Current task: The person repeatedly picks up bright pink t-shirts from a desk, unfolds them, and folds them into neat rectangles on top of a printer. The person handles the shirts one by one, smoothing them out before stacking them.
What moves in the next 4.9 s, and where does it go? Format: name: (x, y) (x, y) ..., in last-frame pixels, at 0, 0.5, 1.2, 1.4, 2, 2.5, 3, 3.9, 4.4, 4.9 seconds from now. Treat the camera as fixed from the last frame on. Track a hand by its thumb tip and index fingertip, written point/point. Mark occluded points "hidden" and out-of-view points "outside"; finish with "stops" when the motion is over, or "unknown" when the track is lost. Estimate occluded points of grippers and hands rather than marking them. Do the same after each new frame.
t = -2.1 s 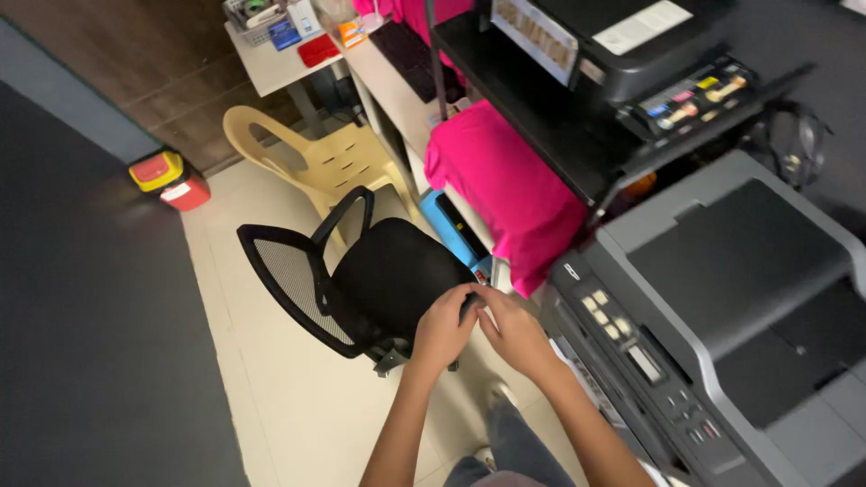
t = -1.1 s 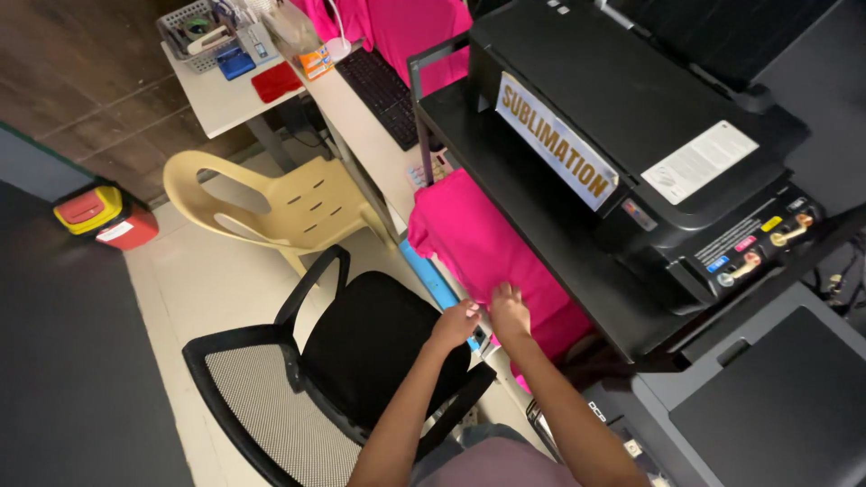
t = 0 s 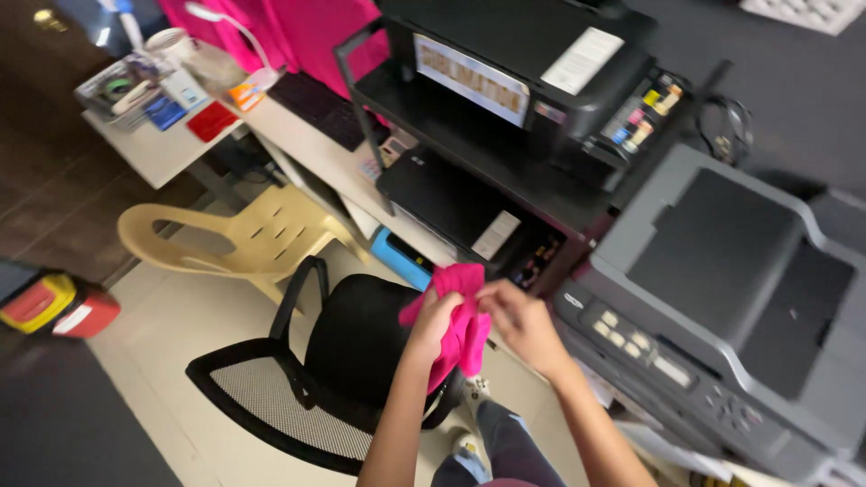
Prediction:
bright pink t-shirt: (453, 322) (631, 401) (858, 256) outside (850, 236) (797, 257) (786, 277) (731, 277) (757, 273) (737, 279)
left hand: (458, 295)/(460, 277) (696, 372)/(682, 361) (797, 158)/(808, 159) (834, 98)/(829, 91) (746, 215)/(758, 202) (858, 337)/(847, 325) (814, 312)/(784, 292) (800, 284)/(795, 281) (830, 272)/(822, 258) (826, 272)/(807, 260)
right hand: (486, 305)/(480, 296) (664, 363)/(654, 342) outside outside outside outside outside outside outside outside

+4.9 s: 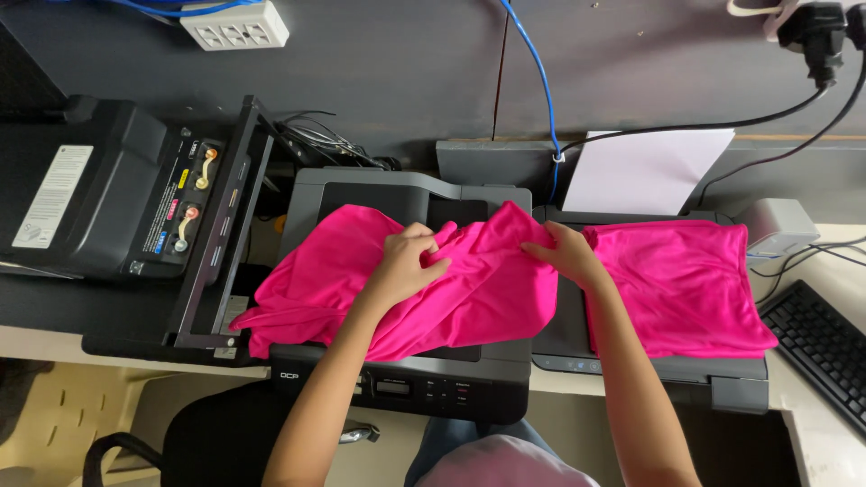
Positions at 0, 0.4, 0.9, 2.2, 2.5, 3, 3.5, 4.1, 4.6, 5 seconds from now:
bright pink t-shirt: (413, 291) (414, 291) (410, 304) outside outside outside outside outside outside outside
left hand: (447, 264)/(430, 260) (438, 255)/(436, 248) (382, 267)/(390, 250) outside outside outside outside outside outside outside/(310, 470)
right hand: (523, 246)/(542, 244) (535, 281)/(537, 257) (547, 300)/(544, 275) outside outside outside outside outside/(647, 482) outside (533, 413)/(537, 390)

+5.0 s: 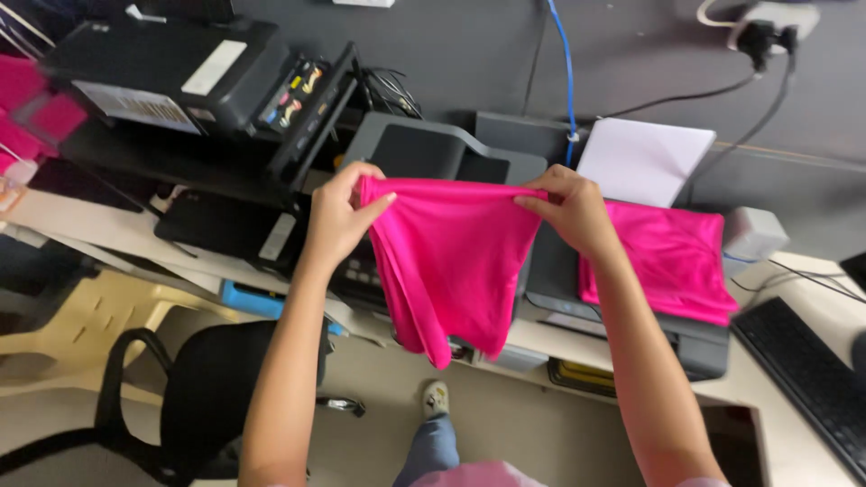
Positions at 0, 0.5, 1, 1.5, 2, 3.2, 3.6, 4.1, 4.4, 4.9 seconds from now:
bright pink t-shirt: (451, 260) (390, 178) (378, 49) (381, 147) (408, 170) (484, 185) (626, 233) (634, 249) stops
left hand: (393, 197)/(381, 182) (334, 82)/(337, 83) (314, 37)/(316, 24) (331, 192)/(331, 177) (356, 129)/(355, 138) (447, 151)/(441, 142) (578, 196)/(572, 189) (589, 213)/(576, 196) (597, 205)/(585, 186) (646, 251)/(633, 213)
right hand: (522, 199)/(526, 189) (453, 82)/(448, 93) (460, 40)/(450, 39) (451, 186)/(447, 186) (452, 121)/(455, 130) (538, 175)/(541, 160) (699, 208)/(699, 204) (671, 214)/(689, 198) (688, 214)/(696, 212) (635, 245)/(653, 212)

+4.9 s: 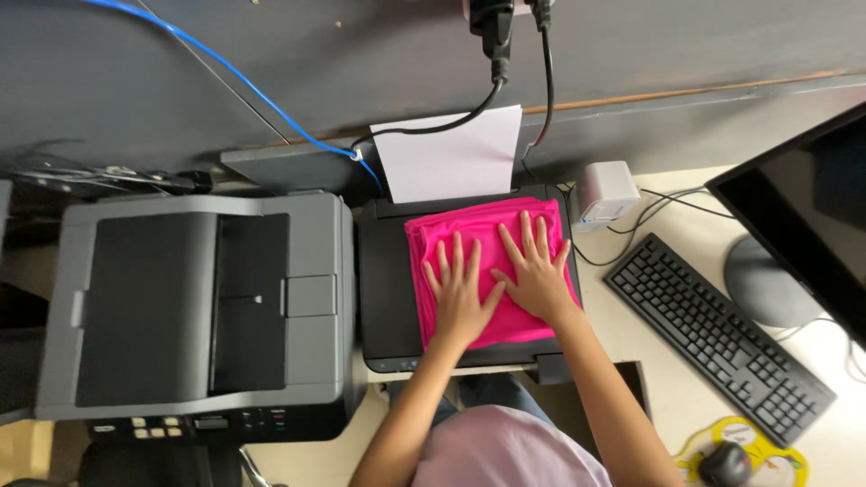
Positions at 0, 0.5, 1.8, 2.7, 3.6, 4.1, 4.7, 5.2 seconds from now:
left hand: (501, 284)/(474, 240) (514, 315)/(467, 238) outside outside outside outside outside outside
right hand: (491, 271)/(502, 223) (487, 300)/(505, 227) outside outside outside outside outside outside

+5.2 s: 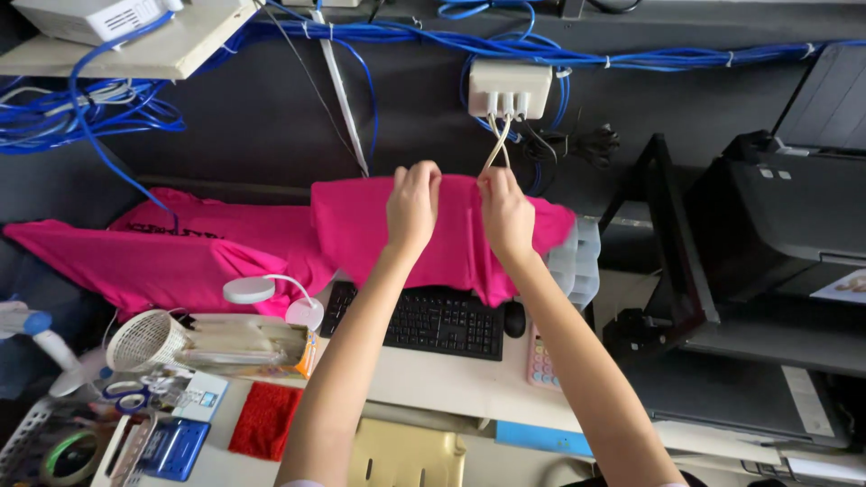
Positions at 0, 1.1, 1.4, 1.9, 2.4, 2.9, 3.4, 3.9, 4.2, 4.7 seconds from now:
bright pink t-shirt: (444, 233) outside outside hidden hidden hidden outside outside outside outside
left hand: (441, 180)/(437, 177) outside outside unknown
right hand: (480, 184)/(484, 180) outside outside unknown

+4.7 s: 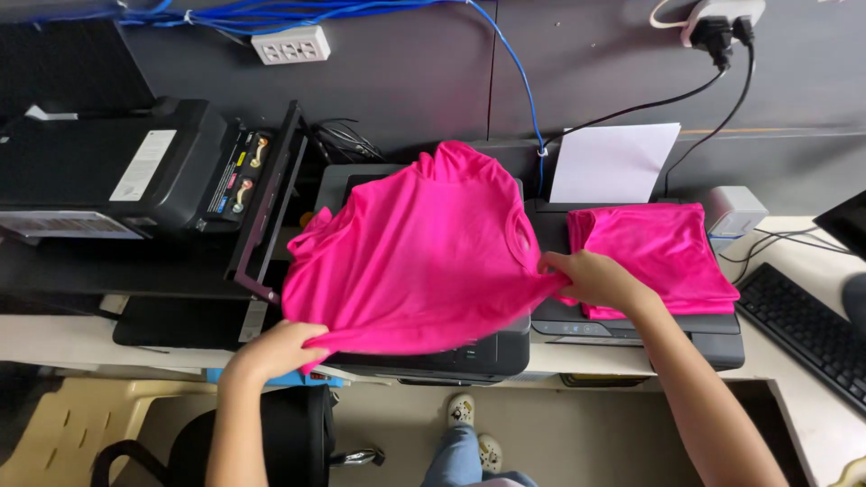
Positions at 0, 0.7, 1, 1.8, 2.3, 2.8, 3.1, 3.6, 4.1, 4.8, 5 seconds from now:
bright pink t-shirt: (419, 257) (426, 221) (422, 214) (430, 221) (423, 237) (470, 338) (511, 404) (506, 402) (426, 337) (348, 114) (381, 145)
left hand: (327, 355)/(324, 348) (322, 227)/(315, 222) (372, 196)/(368, 190) (426, 173)/(421, 166) (427, 208)/(426, 214) (453, 320)/(453, 331) (446, 367)/(443, 380) (445, 409)/(444, 378) (372, 303)/(360, 297) (330, 110)/(330, 101) (343, 158)/(337, 147)
right hand: (562, 287)/(545, 263) (490, 144)/(496, 138) (481, 148)/(481, 138) (490, 176)/(502, 151) (515, 198)/(519, 185) (611, 274)/(613, 269) (604, 365)/(585, 348) (586, 332)/(564, 314) (512, 225)/(493, 206) (470, 54)/(478, 35) (459, 109)/(456, 84)

